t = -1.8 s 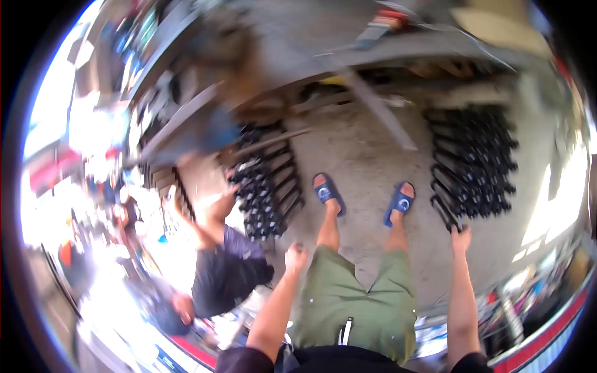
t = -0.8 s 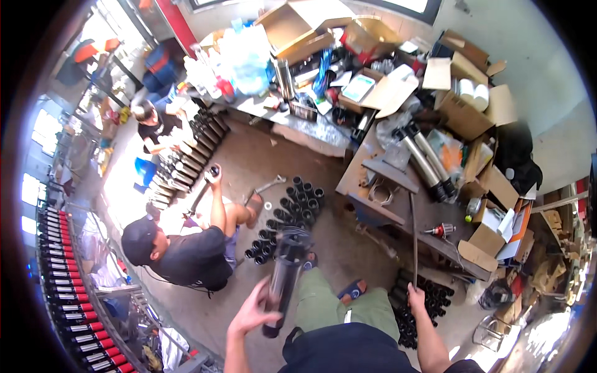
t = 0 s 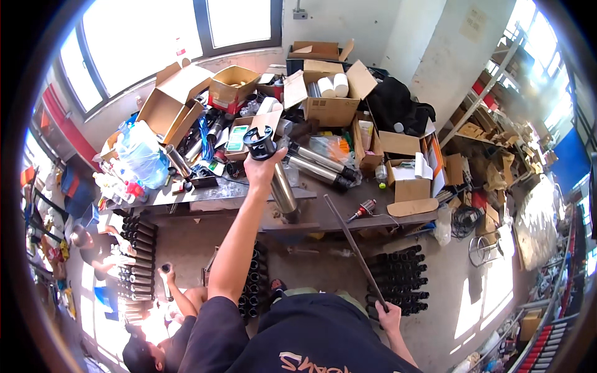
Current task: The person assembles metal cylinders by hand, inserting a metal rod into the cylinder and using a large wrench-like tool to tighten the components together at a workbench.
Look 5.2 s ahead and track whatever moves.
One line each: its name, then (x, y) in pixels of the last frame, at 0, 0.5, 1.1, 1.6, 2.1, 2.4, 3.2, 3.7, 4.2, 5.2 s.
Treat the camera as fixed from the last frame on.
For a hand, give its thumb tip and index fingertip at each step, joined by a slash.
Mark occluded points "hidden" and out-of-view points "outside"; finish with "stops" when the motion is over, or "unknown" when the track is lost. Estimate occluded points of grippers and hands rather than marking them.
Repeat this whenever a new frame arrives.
long dark metal rod: (357, 252) (369, 216) (369, 197) (297, 110) (324, 139) (313, 154) (333, 179) (317, 169) (301, 169) (317, 176)
steel cylinder with black end caps: (278, 179) (292, 188) (241, 210) (297, 185) (292, 176) (271, 190) (269, 185) (285, 186) (292, 191) (280, 189)
left hand: (285, 152)/(273, 151) (305, 190)/(302, 172) (315, 201)/(298, 199) (292, 181)/(297, 192) (241, 188)/(240, 186) (225, 173)/(219, 171) (234, 151)/(230, 151) (246, 174)/(242, 170) (259, 180)/(253, 180) (265, 171)/(274, 178)
right hand: (378, 303)/(382, 312) (412, 261)/(418, 269) (295, 326)/(284, 321) (248, 90)/(251, 90) (347, 97)/(355, 106) (378, 136)/(384, 143) (400, 188)/(406, 201) (383, 145)/(383, 149) (370, 141)/(367, 142) (396, 191)/(397, 200)

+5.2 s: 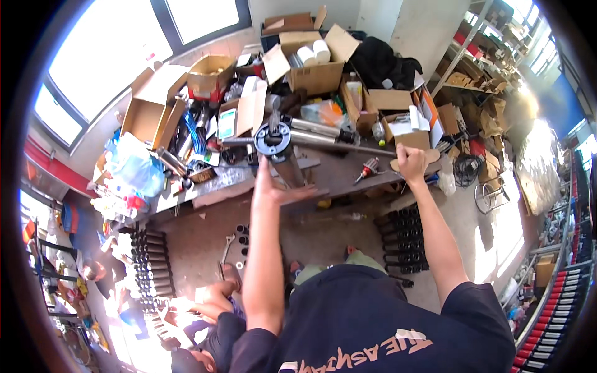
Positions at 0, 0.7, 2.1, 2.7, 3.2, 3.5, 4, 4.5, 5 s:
long dark metal rod: (315, 145) (369, 191) (377, 143) (324, 108) (325, 122) (351, 118) (345, 175) (339, 178) (342, 184)
steel cylinder with black end caps: (283, 163) (303, 164) (279, 166) (274, 163) (279, 162) (295, 179) (302, 170) (291, 194) (293, 193)
left hand: (264, 148)/(274, 153) (287, 174)/(314, 157) (268, 157)/(282, 154) (262, 154)/(275, 152) (267, 156)/(294, 168) (272, 166)/(284, 159) (286, 173)/(311, 158) (268, 195)/(304, 186) (270, 194)/(280, 184)
right hand: (400, 144)/(402, 154) (381, 240)/(389, 252) (399, 204)/(408, 211) (371, 76)/(387, 86) (387, 97)/(392, 105) (395, 127)/(404, 136) (361, 206)/(367, 220) (352, 209)/(353, 216) (358, 216)/(360, 222)

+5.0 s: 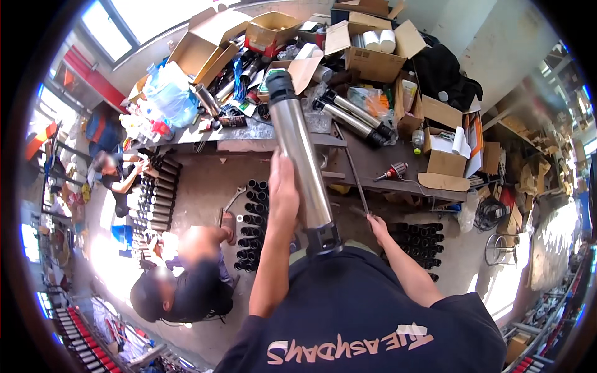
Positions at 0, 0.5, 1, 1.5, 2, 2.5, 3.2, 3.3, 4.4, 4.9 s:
long dark metal rod: (354, 173) (351, 182) (353, 176) (349, 182) (350, 179) (344, 180) (344, 180) (344, 180) (344, 180) (330, 188)
steel cylinder with black end caps: (301, 163) (297, 157) (294, 161) (288, 156) (284, 156) (285, 160) (313, 160) (375, 197) (367, 304) (351, 262)
left hand: (276, 155)/(293, 150) (265, 155)/(314, 154) (265, 150)/(299, 150) (266, 152)/(297, 144) (260, 156)/(299, 149) (260, 156)/(295, 159) (336, 197)/(328, 166) (368, 230)/(373, 197) (261, 254)/(258, 254) (272, 274)/(258, 272)
right hand: (367, 213)/(367, 219) (379, 237)/(382, 241) (370, 233)/(371, 236) (374, 237)/(375, 240) (369, 232)/(371, 236) (378, 253)/(382, 255) (376, 175)/(390, 158) (416, 168)/(429, 163) (373, 308)/(374, 318) (398, 224)/(396, 227)

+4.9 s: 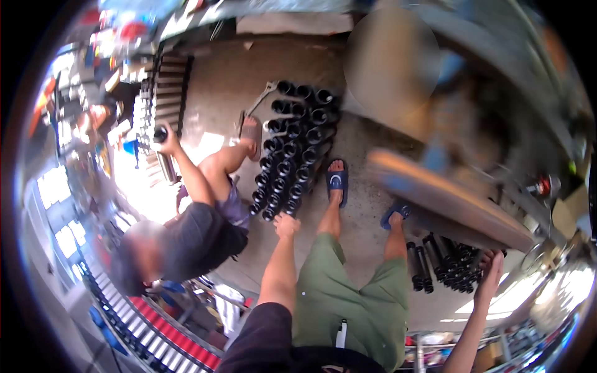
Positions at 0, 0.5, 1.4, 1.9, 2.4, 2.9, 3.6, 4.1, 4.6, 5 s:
long dark metal rod: (495, 335) (454, 283) hidden hidden hidden hidden hidden hidden hidden hidden
steel cylinder with black end caps: (288, 210) (296, 230) hidden hidden hidden hidden hidden hidden hidden hidden
left hand: (299, 221)/(280, 214) (292, 243)/(291, 251) unknown
right hand: (499, 255)/(491, 248) (483, 237)/(479, 247) (462, 322)/(455, 328) (462, 349)/(456, 352) outside unknown

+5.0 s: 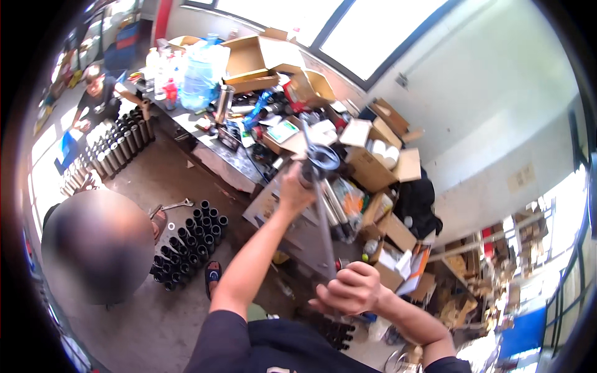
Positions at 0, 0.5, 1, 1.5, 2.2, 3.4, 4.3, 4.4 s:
long dark metal rod: (323, 214) (367, 175) (333, 207) (322, 199) (321, 195) (322, 194) (397, 204) (374, 191)
steel cylinder with black end caps: (308, 177) (201, 163) (364, 199) (350, 210) (350, 210) (350, 210) (330, 211) (309, 197)
left hand: (323, 184)/(310, 169) (341, 200)/(328, 186) (298, 203)/(296, 166) (242, 263)/(246, 201) (259, 270)/(271, 209) (287, 198)/(260, 162) (336, 197)/(324, 181) (330, 192)/(318, 177)
right hand: (323, 301)/(323, 295) (342, 102)/(347, 106) (391, 260)/(390, 262) (387, 252)/(388, 250) (383, 246)/(383, 246) (396, 257)/(387, 256) (344, 120)/(345, 119) (376, 165)/(377, 168)

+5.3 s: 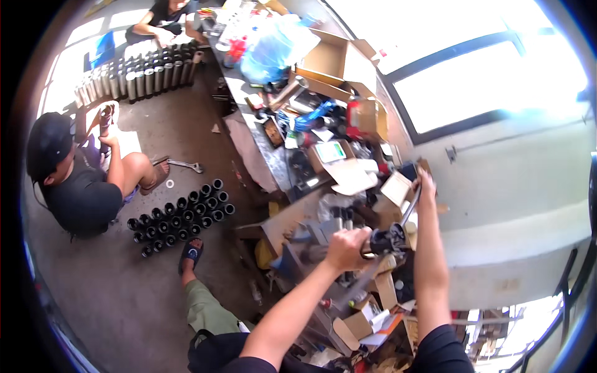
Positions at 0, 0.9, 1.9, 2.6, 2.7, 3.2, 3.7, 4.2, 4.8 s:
long dark metal rod: (387, 244) (377, 204) hidden (357, 200) (353, 198) (374, 241) (377, 254) (379, 272) (370, 296)
steel cylinder with black end caps: (353, 248) (344, 237) hidden (325, 217) (322, 215) (344, 234) (342, 234) (338, 228) (334, 228)
left hand: (374, 259)/(371, 236) (368, 241)/(360, 222) (379, 240)/(400, 242) (325, 232)/(319, 222) (323, 226)/(315, 217) (357, 175)/(342, 167) (356, 170)/(342, 162) (304, 251)/(313, 246) (303, 232)/(322, 209)
right hand: (419, 173)/(420, 178) (331, 131)/(324, 116) (221, 222)/(224, 212) (401, 177)/(401, 179) (406, 182)/(406, 183) (420, 298)/(410, 304) (415, 327)/(403, 332) (391, 315)/(384, 312) (385, 337)/(384, 341)

